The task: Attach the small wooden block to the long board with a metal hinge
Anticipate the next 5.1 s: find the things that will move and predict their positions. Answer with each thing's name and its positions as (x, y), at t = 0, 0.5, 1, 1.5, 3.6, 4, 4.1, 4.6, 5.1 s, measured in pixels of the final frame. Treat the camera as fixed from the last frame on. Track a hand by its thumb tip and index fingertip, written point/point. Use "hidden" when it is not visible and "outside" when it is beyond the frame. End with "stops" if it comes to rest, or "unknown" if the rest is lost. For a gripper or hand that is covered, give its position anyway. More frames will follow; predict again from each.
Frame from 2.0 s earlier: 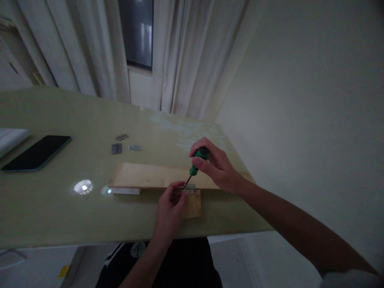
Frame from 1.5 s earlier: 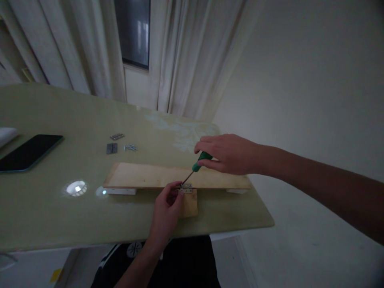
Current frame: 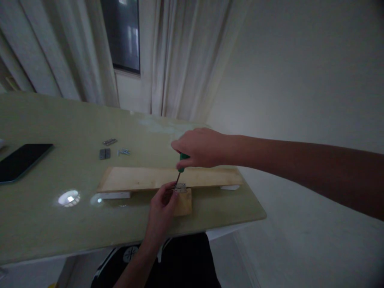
green-handled screwdriver: (181, 166) (183, 166) (182, 167) (178, 169) (125, 145) (131, 142) (135, 138) (211, 199) (194, 211)
small wooden block: (183, 202) (183, 203) (183, 203) (183, 203) (178, 210) (183, 206) (183, 203) (183, 203) (180, 203)
silver screw: hidden hidden hidden hidden hidden hidden hidden (191, 185) (189, 197)
right hand: (177, 164)/(180, 155) (183, 172)/(176, 160) (175, 168)/(177, 155) (169, 164)/(181, 155) (124, 151)/(128, 146) (128, 148)/(132, 143) (134, 146)/(137, 142) (203, 194)/(193, 183) (195, 205)/(190, 199)

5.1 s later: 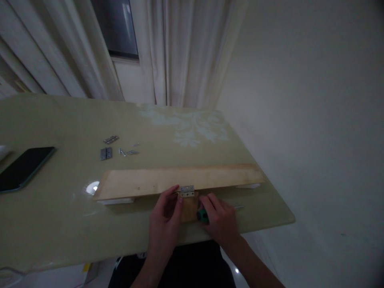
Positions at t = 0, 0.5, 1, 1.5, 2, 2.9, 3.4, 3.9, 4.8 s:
green-handled screwdriver: (206, 214) (215, 207) (222, 212) (201, 218) (197, 215) (201, 209) (241, 226) (231, 220) (230, 214)
silver screw: (199, 198) (207, 193) (208, 198) (186, 198) (185, 197) (184, 197) (188, 195) (185, 195) (185, 194)
left hand: (183, 198)/(177, 187) (182, 199)/(177, 188) (182, 199)/(176, 188) (182, 199)/(176, 188) (182, 199)/(176, 188) (183, 200)/(187, 195) (184, 198)/(187, 193) (184, 198)/(187, 193) (185, 201)/(178, 199)
right hand: (207, 207)/(200, 201) (211, 199)/(206, 195) (214, 207)/(211, 203) (195, 209)/(186, 203) (196, 207)/(186, 202) (192, 202)/(191, 199) (242, 223)/(239, 215) (223, 216)/(228, 213) (240, 221)/(231, 206)

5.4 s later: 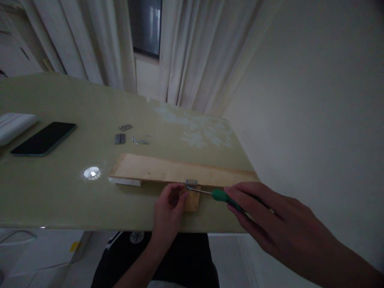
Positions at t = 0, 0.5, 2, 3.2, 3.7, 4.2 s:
right hand: (239, 207)/(227, 194) (241, 206)/(230, 193) (244, 211)/(228, 198) (231, 205)/(226, 195) (226, 201)/(224, 193) (221, 202)/(220, 196)

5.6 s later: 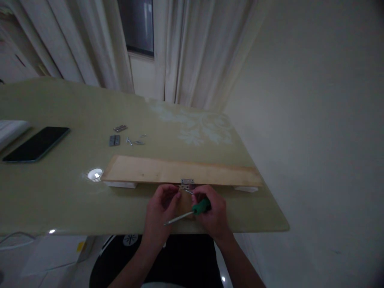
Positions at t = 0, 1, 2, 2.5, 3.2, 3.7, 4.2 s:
green-handled screwdriver: (196, 210) (194, 215) (196, 206) (191, 201) (196, 186) (207, 197) (205, 199)
small wooden block: (185, 202) (182, 204) (183, 200) (182, 199) (185, 202) (167, 205) (179, 191)
silver screw: (188, 191) (186, 190) (184, 189) (183, 187) (182, 186) (181, 196) (178, 188)
left hand: (181, 193)/(177, 190) (179, 194)/(175, 191) (181, 193)/(177, 190) (181, 192)/(176, 191) (183, 192)/(179, 190) (160, 200)/(153, 194) (175, 192)/(169, 181)
right hand: (194, 197)/(192, 196) (190, 200)/(185, 196) (189, 196)/(184, 192) (189, 194)/(183, 190) (185, 191)/(183, 187) (187, 198)/(183, 196) (186, 194)/(182, 190)

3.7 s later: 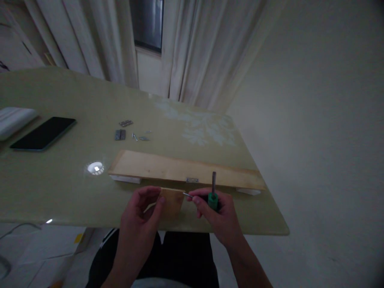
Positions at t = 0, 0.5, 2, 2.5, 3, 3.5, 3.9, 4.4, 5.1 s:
green-handled screwdriver: (213, 198) (212, 199) (193, 141) (198, 141) (195, 142) (186, 140) (187, 141) (186, 142) (211, 139)
small wooden block: (172, 202) (186, 190) (184, 164) (187, 165) (186, 165) (186, 165) (186, 166) (186, 166) (169, 156)
silver screw: (187, 194) (186, 187) (185, 152) (187, 152) (185, 153) (181, 153) (180, 153) (180, 153) (196, 150)
left hand: (166, 197)/(159, 190) (182, 190)/(176, 179) (183, 167)/(185, 159) (184, 177)/(188, 164) (190, 174)/(186, 163) (185, 173)/(186, 163) (182, 171)/(185, 166) (181, 158)/(179, 156) (176, 146)/(176, 142)
right hand: (193, 197)/(188, 195) (193, 193)/(189, 188) (188, 148)/(187, 150) (189, 149)/(188, 150) (187, 150)/(186, 151) (181, 149)/(182, 151) (180, 149)/(181, 152) (179, 150)/(181, 153) (200, 145)/(198, 147)

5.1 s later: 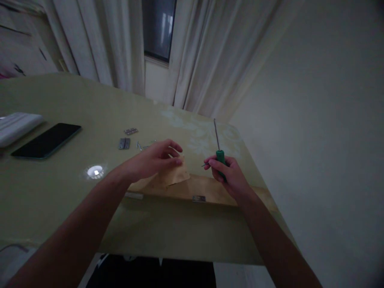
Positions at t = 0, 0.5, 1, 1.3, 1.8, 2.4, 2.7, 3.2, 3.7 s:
green-handled screwdriver: (220, 155) (233, 225) (209, 230) (197, 221) (230, 234) (241, 238) (245, 236) (225, 224) (218, 227)
small wooden block: (175, 172) (181, 245) (177, 225) (176, 226) (178, 223) (176, 217) stops
silver screw: (203, 166) (213, 231) (189, 236) (183, 231) (182, 225) (184, 224) (185, 228) (182, 225) (185, 230)
left hand: (183, 161)/(182, 156) (182, 230)/(192, 230) (168, 238)/(183, 228) (183, 235)/(191, 227) (181, 226)/(185, 226) (181, 227)/(185, 226) (182, 226)/(186, 226) (183, 228)/(186, 229) (184, 230)/(189, 231)
right hand: (208, 161)/(206, 162) (218, 226)/(213, 228) (196, 236)/(192, 236) (185, 235)/(183, 232) (235, 244)/(227, 228) (241, 242)/(248, 230) (241, 237)/(248, 222) (221, 227)/(228, 214) (210, 230)/(213, 217)

